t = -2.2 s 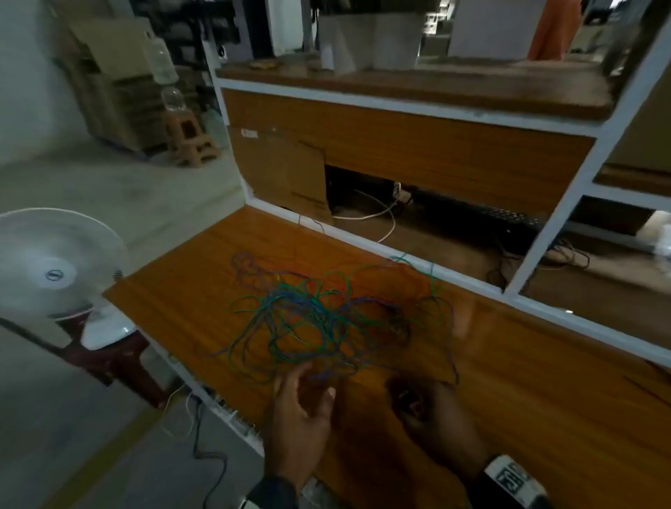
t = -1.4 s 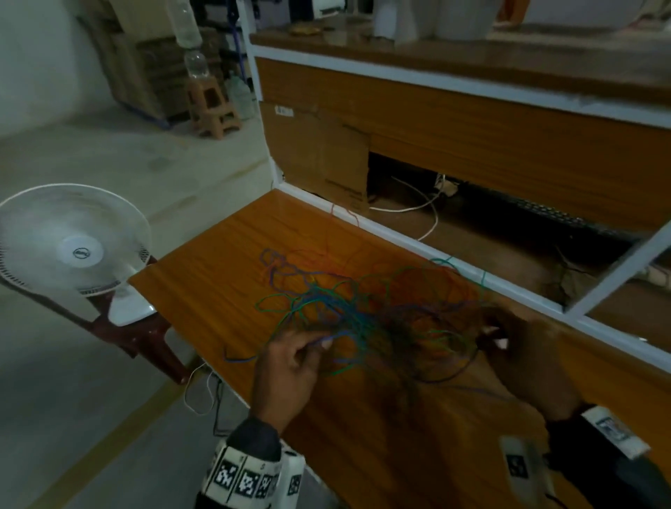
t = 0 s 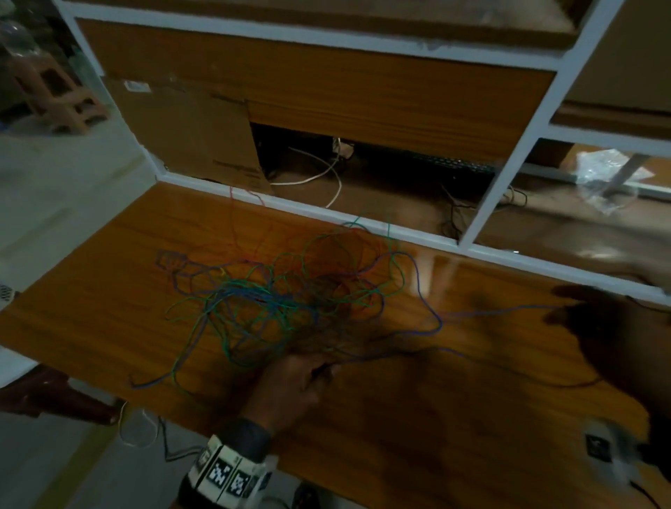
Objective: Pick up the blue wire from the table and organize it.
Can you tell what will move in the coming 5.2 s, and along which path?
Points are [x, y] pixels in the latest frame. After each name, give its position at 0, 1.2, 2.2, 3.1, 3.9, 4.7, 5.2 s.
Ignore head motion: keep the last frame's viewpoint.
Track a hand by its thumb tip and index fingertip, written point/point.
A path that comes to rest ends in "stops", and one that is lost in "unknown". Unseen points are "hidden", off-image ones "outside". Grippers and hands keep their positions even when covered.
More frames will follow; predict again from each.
blue wire: [419, 315] [245, 298] [215, 296] [255, 173] [444, 299] [534, 292] [496, 273]
left hand: [339, 365]/[348, 360] [166, 386]/[164, 372] [177, 385]/[183, 377] [242, 246]/[174, 183] [436, 247]/[440, 245] [518, 252]/[525, 232] [448, 202]/[453, 181]
right hand: [559, 332]/[559, 303] [278, 379]/[278, 369] [264, 298]/[262, 300] [304, 174]/[294, 173] [481, 220]/[471, 221] [557, 261]/[562, 234] [454, 319]/[438, 307]

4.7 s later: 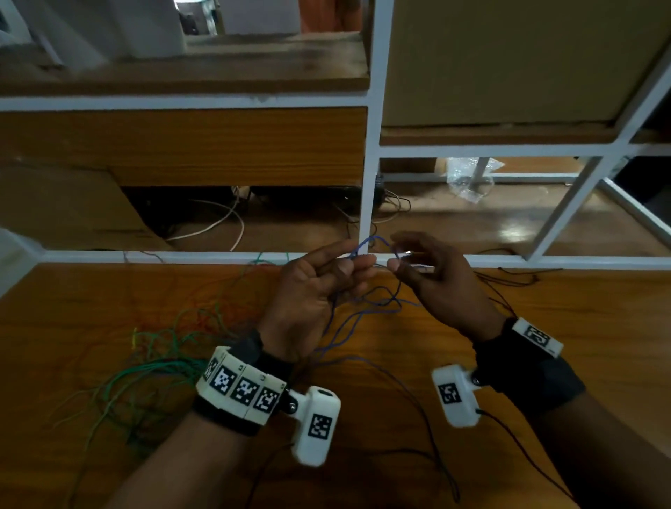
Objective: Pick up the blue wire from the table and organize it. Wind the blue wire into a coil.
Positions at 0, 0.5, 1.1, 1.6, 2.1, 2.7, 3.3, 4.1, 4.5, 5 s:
blue wire: [367, 294] [346, 283] [389, 282] [467, 306] [474, 338] [475, 340] [482, 352] [467, 344] [476, 351] [475, 341]
left hand: [348, 262]/[356, 244] [288, 231]/[294, 211] [370, 280]/[363, 268] [403, 310]/[399, 315] [470, 337]/[466, 336] [444, 332]/[441, 334] [427, 351]/[416, 357] [412, 346]/[413, 342] [466, 346]/[461, 349] [431, 334]/[424, 332]
right hand: [391, 260]/[394, 237] [335, 331]/[320, 324] [431, 287]/[404, 302] [632, 305]/[586, 319] [491, 348]/[482, 330] [589, 353]/[593, 319] outside/[661, 358] [609, 342]/[592, 345] [498, 364]/[482, 339] [557, 354]/[540, 322]

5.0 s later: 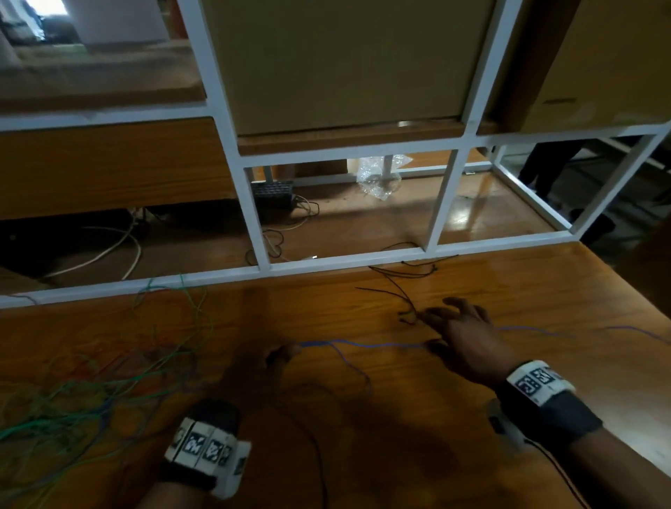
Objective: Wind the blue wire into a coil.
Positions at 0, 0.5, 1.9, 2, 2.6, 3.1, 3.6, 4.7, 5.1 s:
blue wire: [351, 344] [374, 331] [472, 339] [387, 328] [524, 325] [469, 282] [440, 314] [436, 323] [392, 286]
left hand: [301, 345]/[301, 343] [306, 347]/[308, 350] [366, 341]/[369, 342] [348, 339]/[350, 338] [360, 332]/[362, 339] [267, 332]/[273, 342] [401, 343]/[396, 316] [366, 375]/[375, 388] [361, 299]/[385, 305]
right hand: [428, 344]/[416, 314] [424, 323]/[412, 319] [384, 357]/[374, 348] [418, 335]/[404, 329] [389, 346]/[386, 320] [520, 298]/[505, 301] [471, 310]/[465, 321] [474, 297]/[473, 314] [409, 307]/[399, 298]

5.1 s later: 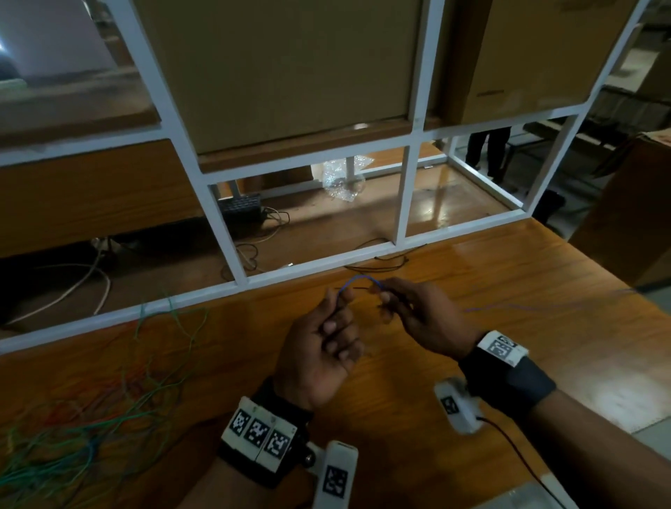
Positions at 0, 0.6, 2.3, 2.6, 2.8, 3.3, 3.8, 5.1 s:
blue wire: [363, 277] [349, 321] hidden [364, 310] [342, 275] [363, 311] [389, 324] [322, 292]
left hand: [335, 293]/[358, 295] [347, 292]/[342, 267] unknown
right hand: [382, 295]/[372, 288] [366, 347]/[353, 344] unknown

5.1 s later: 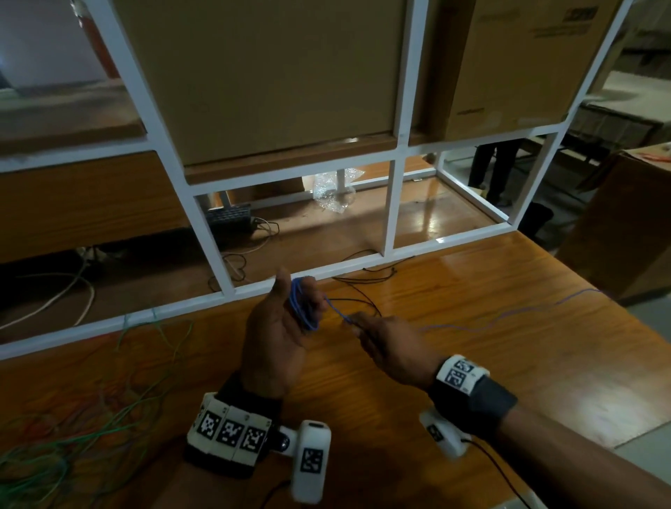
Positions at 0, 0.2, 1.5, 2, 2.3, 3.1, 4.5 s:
blue wire: [303, 304] [293, 304] [282, 303] [344, 341] [287, 278] [314, 331] [270, 306]
left hand: [285, 278]/[313, 285] [304, 285]/[313, 282] [308, 321]/[300, 304] unknown
right hand: [354, 329]/[342, 322] [348, 360]/[332, 346] [344, 361]/[334, 360] [349, 266]/[339, 265] [336, 346]/[310, 320] [337, 284]/[337, 289] [335, 362]/[311, 354]

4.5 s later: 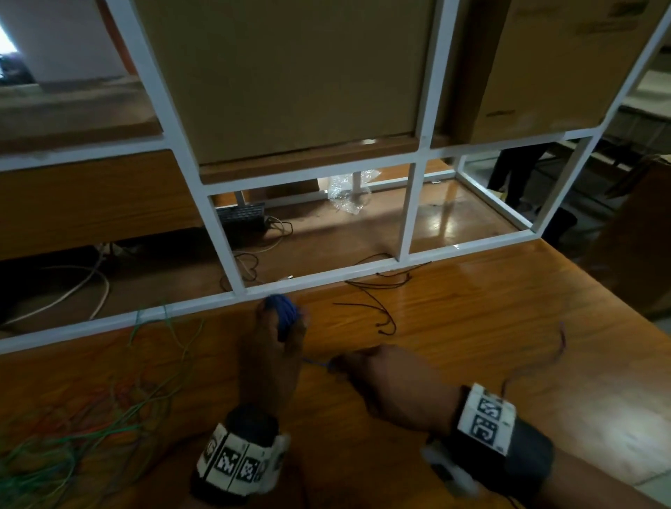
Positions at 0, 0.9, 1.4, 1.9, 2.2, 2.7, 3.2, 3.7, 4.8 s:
blue wire: [282, 314] [304, 293] [313, 340] [327, 338] [297, 280] [332, 326] [350, 333] [286, 302] [269, 304]
left hand: [309, 314]/[298, 307] [280, 295]/[308, 270] unknown
right hand: [348, 376]/[323, 366] [344, 372]/[316, 340] [388, 341]/[376, 339] [360, 305]/[360, 317] [357, 365]/[342, 360] [399, 323]/[389, 321] [362, 302]/[361, 315] [344, 366]/[334, 363] [340, 346]/[323, 334]

